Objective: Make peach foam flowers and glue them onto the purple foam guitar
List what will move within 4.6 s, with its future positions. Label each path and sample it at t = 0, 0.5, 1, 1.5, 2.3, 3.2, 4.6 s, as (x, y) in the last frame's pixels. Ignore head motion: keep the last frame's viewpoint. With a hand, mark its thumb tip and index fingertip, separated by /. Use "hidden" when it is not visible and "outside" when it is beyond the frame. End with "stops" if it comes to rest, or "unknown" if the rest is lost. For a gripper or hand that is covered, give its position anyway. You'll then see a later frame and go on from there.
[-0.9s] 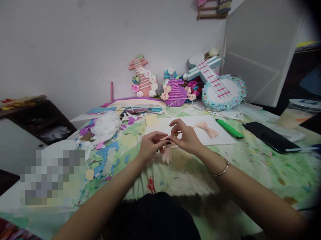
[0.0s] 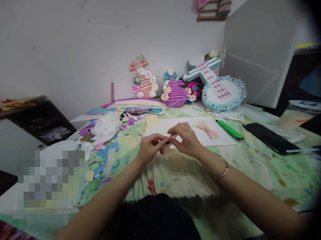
peach foam flower: (166, 149) (164, 149) (161, 144) (162, 146) (165, 151) (164, 149) (165, 147)
thin wooden skewer: (181, 132) (183, 133) (178, 126) (181, 122) (189, 130) (189, 130) (191, 131)
left hand: (169, 141)/(168, 141) (168, 142)/(167, 143) (159, 132)/(158, 135) (160, 133)/(158, 140) (164, 136)/(163, 144) (165, 137)/(164, 140) (164, 139)/(164, 137)
right hand: (169, 138)/(170, 136) (171, 141)/(168, 140) (174, 136)/(171, 137) (174, 132)/(170, 127) (167, 142)/(166, 137) (169, 135)/(167, 135) (172, 138)/(169, 135)

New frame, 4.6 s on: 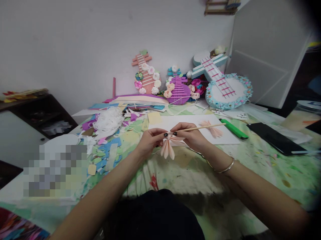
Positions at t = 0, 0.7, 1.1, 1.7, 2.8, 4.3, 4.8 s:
thin wooden skewer: (196, 129) (196, 129) (197, 129) (196, 132) (192, 130) (187, 130) (187, 130)
left hand: (168, 135)/(167, 133) (168, 136)/(168, 134) (169, 136)/(168, 134) (169, 139)/(167, 135) (167, 139)/(166, 137) (161, 139)/(164, 140) (160, 137)/(162, 139)

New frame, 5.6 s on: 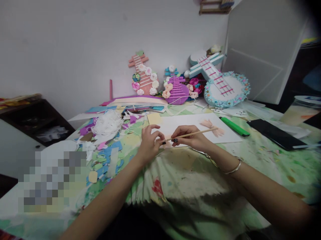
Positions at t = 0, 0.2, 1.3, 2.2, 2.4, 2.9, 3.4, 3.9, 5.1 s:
peach foam flower: (168, 143) (168, 143) (168, 141) (168, 141) (168, 141) (168, 141) (166, 135) stops
thin wooden skewer: (191, 134) (191, 134) (190, 134) (190, 134) (190, 134) (190, 134) (187, 127) stops
right hand: (175, 141)/(174, 139) (176, 141)/(173, 139) (175, 141)/(172, 137) (175, 141)/(172, 138) (174, 141)/(171, 138) (176, 141)/(173, 137) (178, 132)/(178, 131) (178, 131)/(178, 131) (179, 128)/(180, 131)

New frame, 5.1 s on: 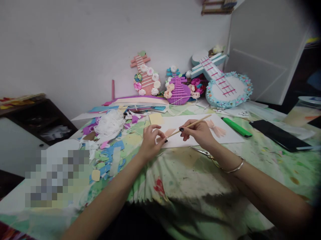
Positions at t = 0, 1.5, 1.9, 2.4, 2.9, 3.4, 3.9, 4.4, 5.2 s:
peach foam flower: (168, 135) (170, 140) (169, 138) (167, 137) (165, 139) (166, 141) (167, 140) (167, 141) (170, 148)
thin wooden skewer: (189, 126) (185, 122) (175, 127) (170, 128) (169, 130) (171, 127) (172, 126) (174, 126) (171, 128)
right hand: (181, 128)/(182, 131) (187, 128)/(179, 125) (181, 136)/(173, 137) (173, 140)/(170, 139) (172, 140)/(169, 141) (170, 138)/(170, 138) (169, 138)/(171, 138) (172, 137)/(173, 137) (172, 139)/(174, 140)

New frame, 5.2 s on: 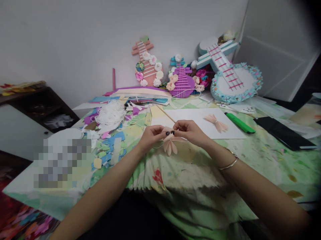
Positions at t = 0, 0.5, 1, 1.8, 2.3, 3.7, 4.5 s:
peach foam flower: (170, 141) (168, 137) (166, 133) (168, 137) (171, 143) (171, 146) (169, 145)
thin wooden skewer: (173, 121) (173, 123) (173, 126) (179, 120) (175, 129) (181, 131) (186, 132)
left hand: (169, 134)/(169, 132) (166, 129)/(166, 128) (164, 125)/(164, 126) (163, 124)/(163, 129) (170, 133)/(171, 131) (172, 134)/(172, 132) (165, 128)/(169, 131)
right hand: (173, 132)/(174, 133) (172, 131)/(173, 134) (172, 128)/(176, 137) (179, 124)/(174, 116) (182, 130)/(173, 130) (180, 132)/(171, 127) (178, 131)/(172, 132)

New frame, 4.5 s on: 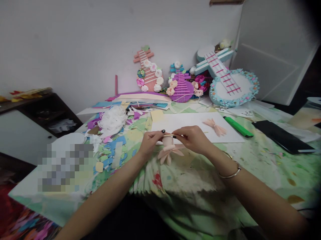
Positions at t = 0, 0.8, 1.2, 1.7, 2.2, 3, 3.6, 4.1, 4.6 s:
right hand: (176, 135)/(172, 136) (177, 133)/(175, 134) (178, 133)/(177, 135) (178, 132)/(177, 134) (180, 131)/(179, 133) (180, 132)/(178, 132) (179, 132)/(178, 133) (176, 134)/(179, 138) (177, 133)/(179, 136)

